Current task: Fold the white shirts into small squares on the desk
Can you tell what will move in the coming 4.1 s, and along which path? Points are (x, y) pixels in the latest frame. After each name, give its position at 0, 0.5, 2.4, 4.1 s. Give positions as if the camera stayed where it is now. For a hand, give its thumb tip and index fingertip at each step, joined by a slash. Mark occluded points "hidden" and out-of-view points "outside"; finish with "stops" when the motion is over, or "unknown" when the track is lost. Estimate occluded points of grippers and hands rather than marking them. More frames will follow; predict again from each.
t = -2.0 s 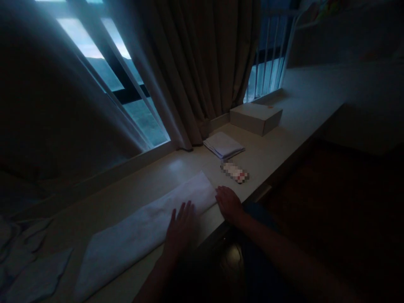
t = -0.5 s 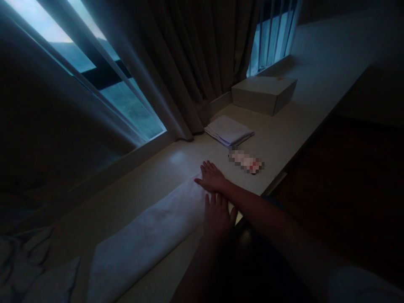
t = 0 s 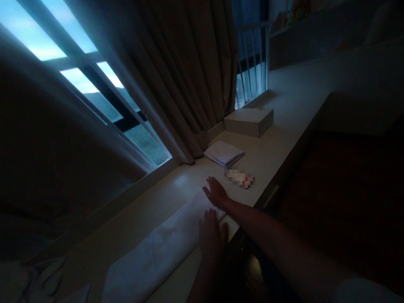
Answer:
white shirt: (165, 246) (165, 246) (166, 248) (162, 266)
left hand: (222, 223)/(215, 210) (198, 217)/(191, 206) (186, 225)/(178, 218) (166, 283)/(148, 263)
right hand: (203, 188)/(206, 180) (204, 192)/(207, 179) (182, 185)/(183, 183) (138, 285)/(136, 257)

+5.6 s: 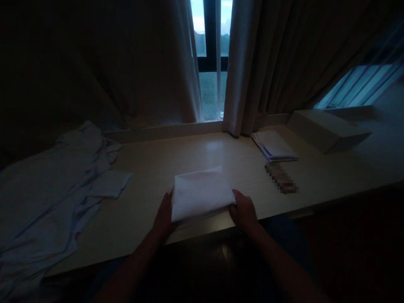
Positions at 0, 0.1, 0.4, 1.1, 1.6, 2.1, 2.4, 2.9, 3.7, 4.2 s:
white shirt: (202, 194) (201, 194) (201, 195) (198, 199) (198, 199) (197, 201) (198, 200) (200, 195) (200, 194) (197, 196)
right hand: (232, 203)/(230, 192) (231, 203)/(229, 192) (231, 203)/(230, 192) (231, 204)/(229, 192) (231, 204)/(229, 193) (233, 204)/(231, 191) (234, 204)/(232, 190) (232, 204)/(234, 191) (214, 198)/(215, 182) (208, 197)/(213, 179)

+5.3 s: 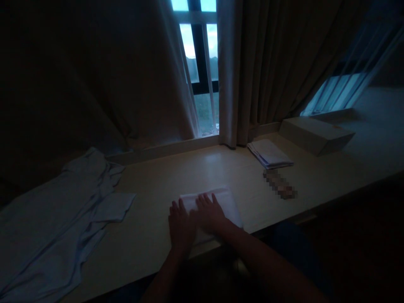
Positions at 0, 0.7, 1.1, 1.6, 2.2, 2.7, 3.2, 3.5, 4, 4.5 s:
right hand: (197, 213)/(197, 200) (212, 199)/(216, 188) (226, 179)/(226, 183) unknown

